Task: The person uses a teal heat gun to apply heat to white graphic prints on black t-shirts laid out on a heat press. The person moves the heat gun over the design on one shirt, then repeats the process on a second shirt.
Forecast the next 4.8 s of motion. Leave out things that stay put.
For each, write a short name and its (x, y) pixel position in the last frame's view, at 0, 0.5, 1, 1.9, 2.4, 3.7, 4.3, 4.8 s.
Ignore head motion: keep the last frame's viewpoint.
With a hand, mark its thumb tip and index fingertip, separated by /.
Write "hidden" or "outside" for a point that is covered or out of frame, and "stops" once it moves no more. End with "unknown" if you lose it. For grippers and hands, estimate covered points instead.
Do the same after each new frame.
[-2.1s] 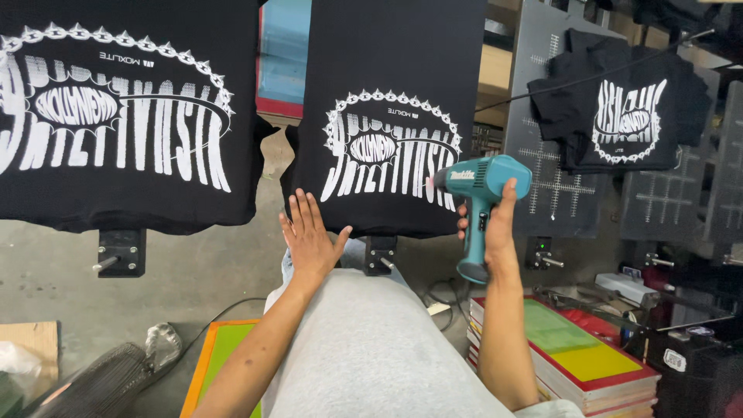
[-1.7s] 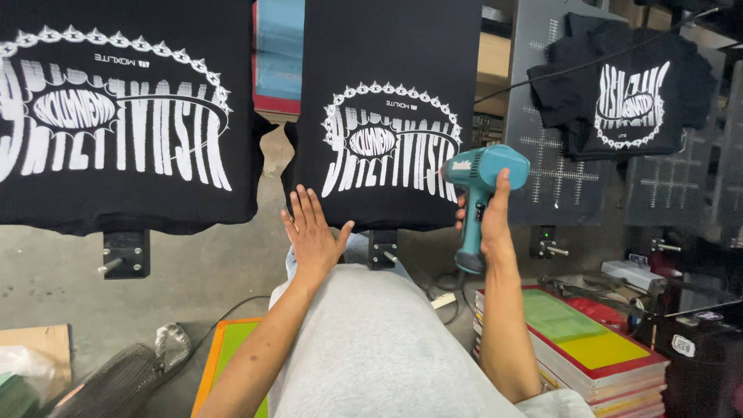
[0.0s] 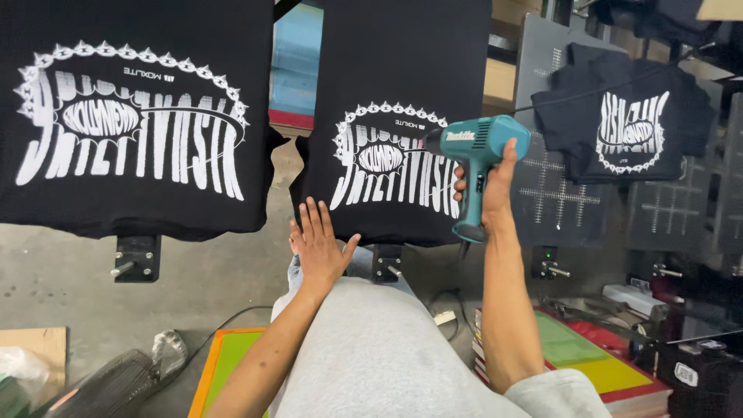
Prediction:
teal Makita heat gun: (479, 158) (472, 171) (471, 190) (470, 214) (457, 205) (459, 153) (448, 161) (451, 193)
left hand: (361, 242)/(322, 209) (361, 244)/(323, 210) (361, 243)/(323, 209) (360, 244)/(324, 209) (360, 243)/(324, 209) (362, 242)/(326, 209) (371, 248)/(337, 209) (376, 257)/(350, 214)
right hand: (517, 148)/(460, 163) (502, 158)/(452, 181) (499, 177)/(451, 197) (498, 203)/(448, 220) (487, 193)/(438, 213) (492, 136)/(442, 162) (476, 146)/(431, 178) (474, 179)/(434, 211)

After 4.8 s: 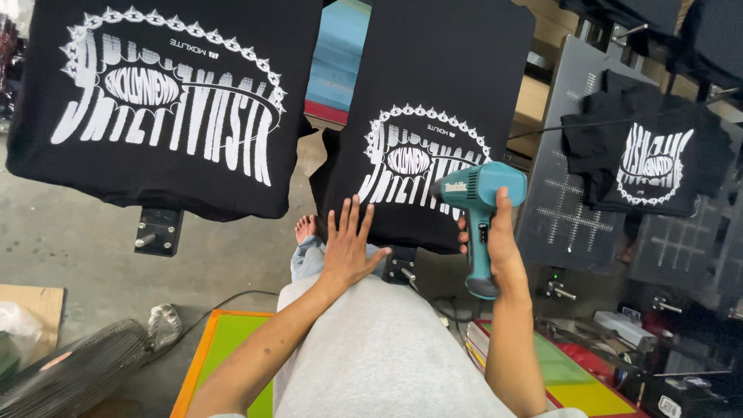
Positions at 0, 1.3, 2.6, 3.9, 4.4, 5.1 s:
teal Makita heat gun: (481, 204) (403, 216) (410, 202) (493, 172) (512, 152) (514, 145)
left hand: (393, 258)/(372, 212) (350, 253)/(317, 218) (346, 255)/(312, 222) (383, 246)/(365, 204) (389, 257)/(376, 211) (407, 265)/(410, 226)
right hand: (506, 194)/(460, 220) (421, 198)/(387, 232) (429, 186)/(393, 218) (525, 163)/(471, 189) (535, 146)/(482, 164) (551, 138)/(490, 153)

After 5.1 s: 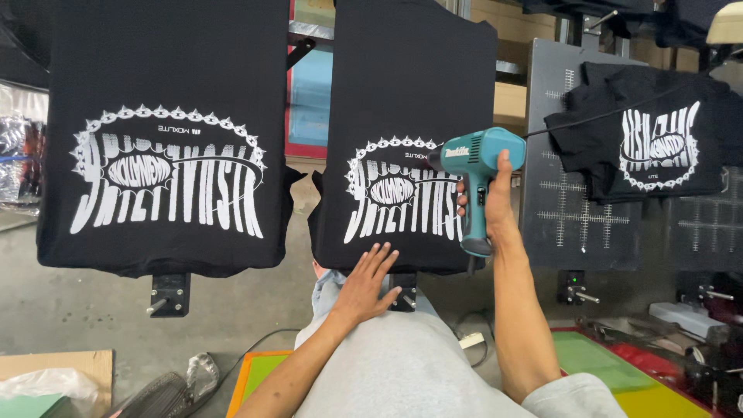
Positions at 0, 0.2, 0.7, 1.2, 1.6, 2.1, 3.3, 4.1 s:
teal Makita heat gun: (478, 170) (475, 167) (454, 165) (446, 162) (476, 166) (531, 200) (481, 258) outside
left hand: (402, 297)/(399, 258) (400, 298)/(394, 256) (399, 298)/(394, 259) (398, 297)/(394, 259) (399, 297)/(395, 259) (381, 224)/(358, 188) (336, 163)/(330, 138) (606, 228)/(587, 219)
right hand: (510, 158)/(459, 179) (504, 157)/(455, 177) (485, 152)/(437, 176) (477, 150)/(429, 173) (506, 153)/(458, 175) (563, 194)/(509, 209) (497, 259)/(460, 281) outside

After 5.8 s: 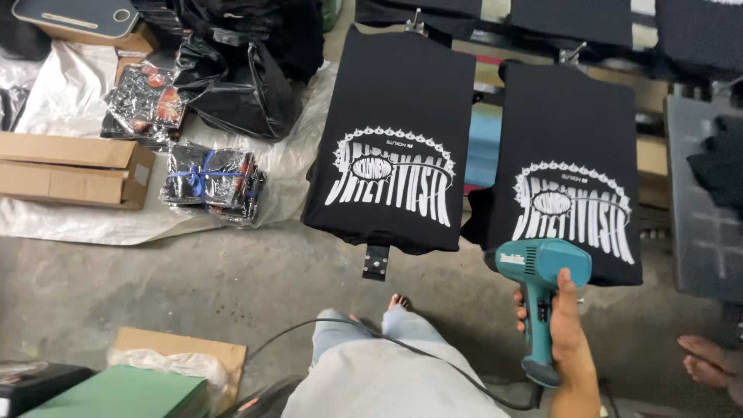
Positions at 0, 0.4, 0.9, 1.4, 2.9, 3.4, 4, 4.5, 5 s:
teal Makita heat gun: (539, 282) (503, 300) (423, 337) (420, 263) (312, 186) (306, 156) (313, 158) (311, 158) (328, 137)
right hand: (568, 276)/(520, 294) (534, 300)/(487, 297) (450, 350)/(406, 335) (445, 269)/(408, 264) (495, 350)/(484, 350) (539, 288)/(543, 303) (506, 309)/(512, 315) (368, 195)/(375, 173) (400, 218)/(402, 202)

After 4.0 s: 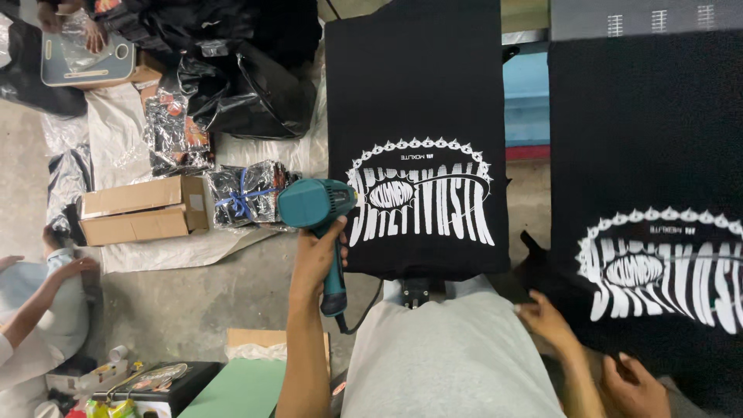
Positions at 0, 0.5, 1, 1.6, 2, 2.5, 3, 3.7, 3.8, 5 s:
teal Makita heat gun: (318, 221) (317, 218) (330, 187) (424, 150) (486, 173) (480, 164) (422, 138) (321, 193) (314, 208) (387, 160)
left hand: (347, 225)/(344, 236) (345, 220)/(344, 235) (358, 193)/(356, 205) (450, 165)/(433, 165) (504, 198)/(484, 191) (500, 187)/(480, 181) (447, 158)/(433, 160) (349, 198)/(345, 207) (343, 213)/(341, 222) (412, 172)/(403, 181)
right hand: (576, 333)/(583, 334) (388, 255)/(393, 220) (432, 271)/(433, 239) (476, 283)/(476, 253) (516, 277)/(524, 250) (517, 271)/(525, 242) (496, 257)/(504, 229) (455, 261)/(458, 230) (449, 260)/(453, 229) (469, 250)/(482, 213)

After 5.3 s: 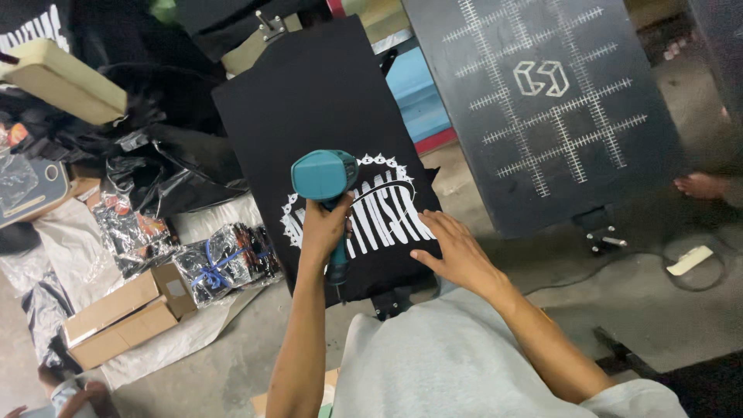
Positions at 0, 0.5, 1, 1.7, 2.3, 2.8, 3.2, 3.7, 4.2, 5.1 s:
teal Makita heat gun: (325, 193) (388, 202) (345, 184) (314, 205) (292, 217) (250, 261) (294, 226) (382, 196) (299, 236) (306, 239)
left hand: (354, 200)/(343, 205) (407, 221)/(396, 221) (371, 196)/(361, 198) (342, 213)/(330, 213) (319, 222)/(307, 224) (278, 259)/(265, 264) (324, 227)/(312, 232) (410, 206)/(391, 206) (330, 235)/(324, 243) (336, 237)/(326, 243)
right hand: (417, 262)/(420, 222) (428, 268)/(435, 232) (423, 278)/(428, 240) (410, 281)/(414, 242) (402, 291)/(406, 252) (388, 304)/(386, 265) (406, 298)/(407, 258) (436, 277)/(444, 237) (422, 280)/(429, 240) (424, 278)/(432, 237)

